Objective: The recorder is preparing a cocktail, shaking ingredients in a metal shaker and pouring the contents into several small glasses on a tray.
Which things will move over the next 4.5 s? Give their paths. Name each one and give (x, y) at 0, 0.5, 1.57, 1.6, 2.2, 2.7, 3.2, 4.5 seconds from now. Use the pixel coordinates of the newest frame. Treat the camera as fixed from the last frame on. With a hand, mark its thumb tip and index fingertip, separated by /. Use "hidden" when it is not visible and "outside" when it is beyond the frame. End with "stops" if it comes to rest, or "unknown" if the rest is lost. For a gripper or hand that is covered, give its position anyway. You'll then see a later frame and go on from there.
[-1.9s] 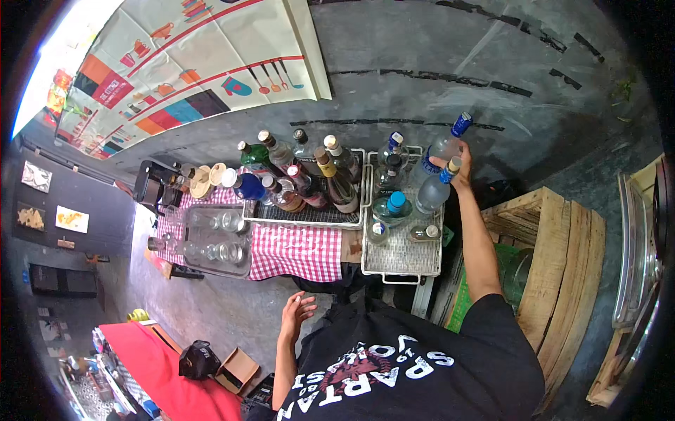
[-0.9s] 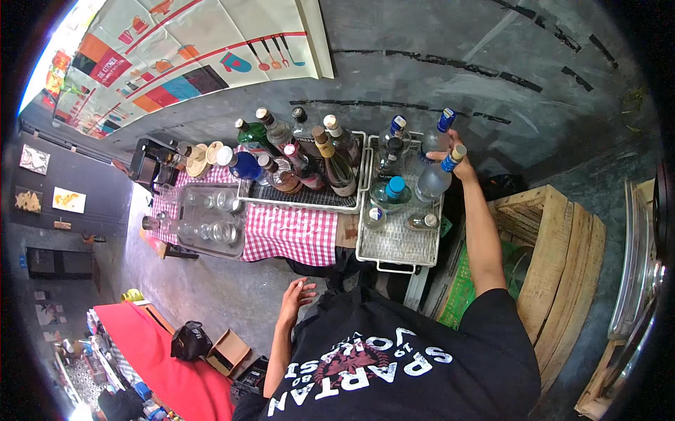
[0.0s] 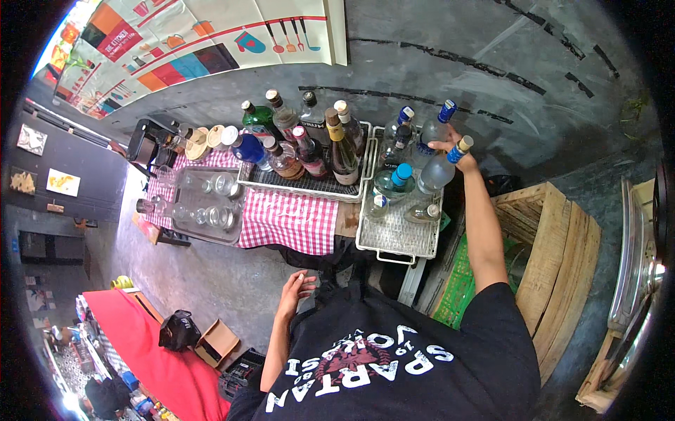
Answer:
left hand: (300, 275)/(306, 271) (298, 276)/(303, 272) (292, 279)/(298, 275) (293, 279)/(299, 276) (294, 281)/(300, 277) (316, 252)/(327, 237) (322, 284)/(363, 258) (281, 281)/(281, 278)
right hand: (432, 145)/(435, 123) (447, 147)/(453, 137) (442, 136)/(443, 145) (441, 137)/(443, 146) (456, 142)/(478, 132) (368, 257)/(387, 216) (369, 245)/(369, 210) (320, 289)/(335, 286)

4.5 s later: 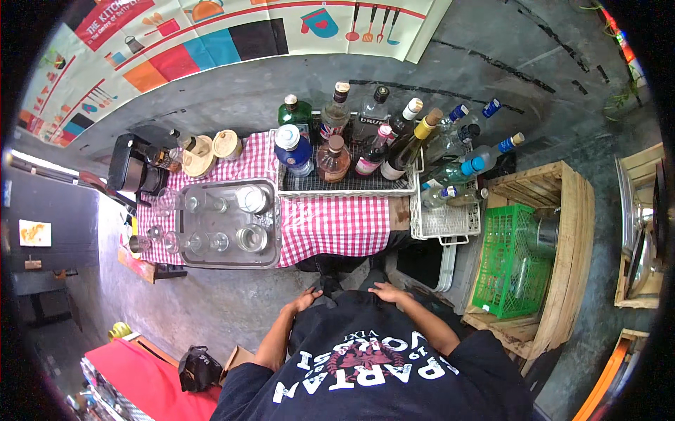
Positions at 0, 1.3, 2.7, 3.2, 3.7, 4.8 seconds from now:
brown syrup bottle with red and white label: (397, 126) (398, 125) (423, 99) (537, 140) (412, 313) (270, 334)
white bottle cap: (415, 105) (415, 106) (464, 71) (630, 148) (451, 325) (284, 342)
left hand: (321, 291)/(315, 288) (315, 286)/(309, 286) (306, 290)/(302, 288) (292, 302)/(292, 301) (291, 317)/(291, 315) (225, 363)/(229, 362)
right hand: (368, 288)/(376, 282) (412, 123)/(402, 104) (439, 88)/(436, 79) (583, 150)/(574, 124) (421, 326)/(424, 314) (267, 341)/(267, 334)

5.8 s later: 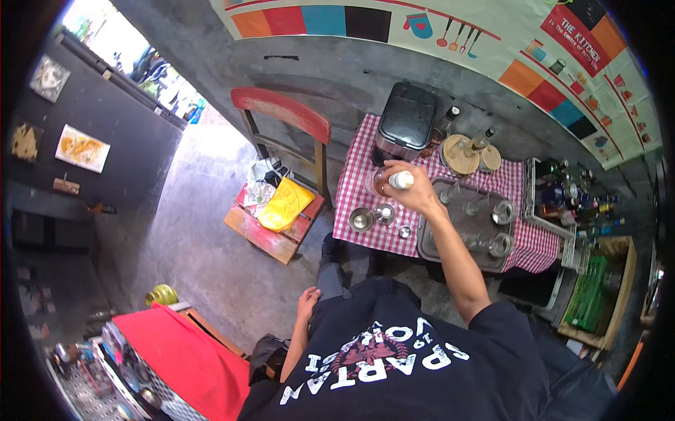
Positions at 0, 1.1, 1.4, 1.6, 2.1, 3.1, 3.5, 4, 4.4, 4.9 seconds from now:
brown syrup bottle with red and white label: (388, 181) (372, 173) (371, 175) (371, 174) (372, 174) stops
white bottle cap: (405, 179) (378, 163) (377, 164) (376, 162) (377, 162) (380, 159) (379, 161) (379, 161) (378, 161) (416, 124)
left hand: (317, 290)/(314, 287) (369, 184)/(371, 158) (372, 182)/(371, 162) (376, 178)/(375, 159) (378, 178)/(376, 158) (368, 175)/(375, 161) (365, 166)/(372, 156) (358, 162)/(364, 153) (368, 173)/(371, 153) (380, 176)/(378, 161)
right hand: (387, 188)/(386, 177) (369, 178)/(377, 161) (372, 184)/(384, 168) (372, 184)/(381, 170) (379, 182)/(386, 161) (377, 185)/(388, 154) (372, 190)/(387, 160) (369, 174)/(384, 152) (376, 172)/(381, 156) (411, 132)/(418, 122)

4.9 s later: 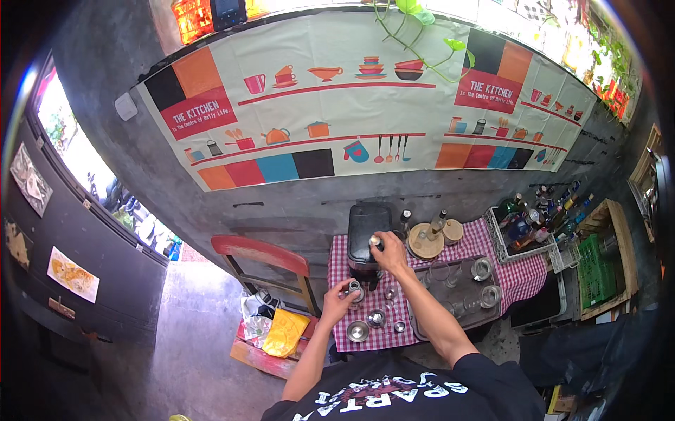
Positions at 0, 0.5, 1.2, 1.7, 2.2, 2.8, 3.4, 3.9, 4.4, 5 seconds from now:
brown syrup bottle with red and white label: (354, 292) (352, 291) (358, 293) (353, 292) (355, 288) (355, 285) (411, 360) (488, 388) (506, 381) (463, 366)
left hand: (358, 292)/(353, 280) (357, 297)/(347, 283) (371, 338)/(379, 318) (313, 354)/(315, 349) (287, 378)/(294, 386) (262, 355)/(269, 353) (414, 380)/(399, 341) (476, 396)/(485, 369) (493, 395)/(504, 361) (423, 369)/(413, 340)
right hand: (372, 246)/(376, 235) (374, 251)/(383, 233) (383, 335)/(374, 306) (348, 299)/(366, 271) (343, 280)/(352, 273) (347, 276)/(351, 283) (410, 350)/(416, 354) (493, 389)/(501, 374) (483, 396)/(506, 360) (451, 378)/(463, 351)

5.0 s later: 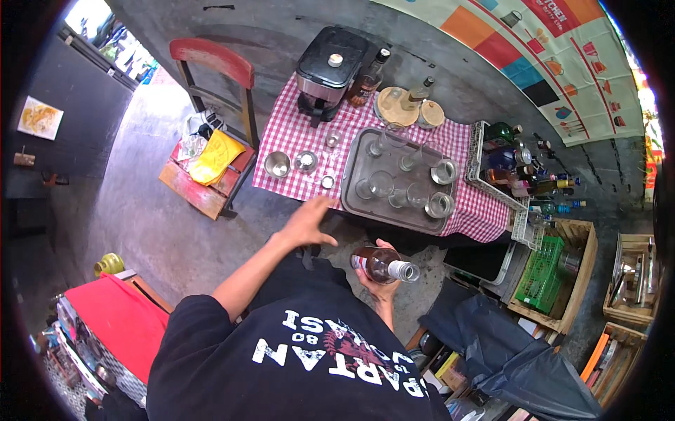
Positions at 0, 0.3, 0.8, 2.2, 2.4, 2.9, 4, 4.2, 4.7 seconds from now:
brown syrup bottle with red and white label: (378, 263) (376, 273) (367, 256) (341, 216) (338, 217) (352, 218) (346, 240) (347, 246) (347, 240)
metal shaker cup: (277, 164) (277, 164) (284, 159) (284, 143) stops
small clear measuring glass: (332, 140) (332, 140) (332, 140) (332, 140) (332, 140) (335, 139) (336, 145) (325, 145) (314, 162)
left hand: (334, 244)/(336, 202) (285, 212)/(272, 193) (292, 174)/(282, 144) (315, 175)/(320, 171) (320, 176)/(323, 172) (329, 155)/(341, 143) (334, 158)/(333, 150) (325, 162)/(322, 154) (311, 175)/(311, 168)
right hand: (359, 270)/(385, 245) (355, 276)/(383, 253) (345, 254)/(379, 243) (318, 214)/(345, 209) (318, 215)/(344, 212) (331, 217)/(357, 216) (327, 238)/(358, 233) (329, 243)/(359, 239) (328, 237)/(359, 233)

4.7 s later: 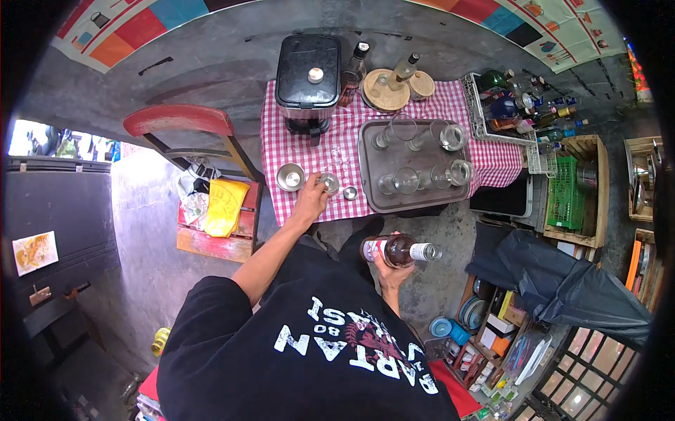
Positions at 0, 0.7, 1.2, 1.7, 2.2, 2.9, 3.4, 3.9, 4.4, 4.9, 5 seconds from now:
brown syrup bottle with red and white label: (394, 249) (370, 218) (362, 218) (360, 228) (362, 232) stops
left hand: (328, 194)/(325, 187) (333, 195)/(330, 173) stops
right hand: (374, 252)/(400, 235) (358, 232)/(372, 215) (356, 231)/(368, 213) (353, 239)/(367, 221) (355, 240)/(369, 224) unknown

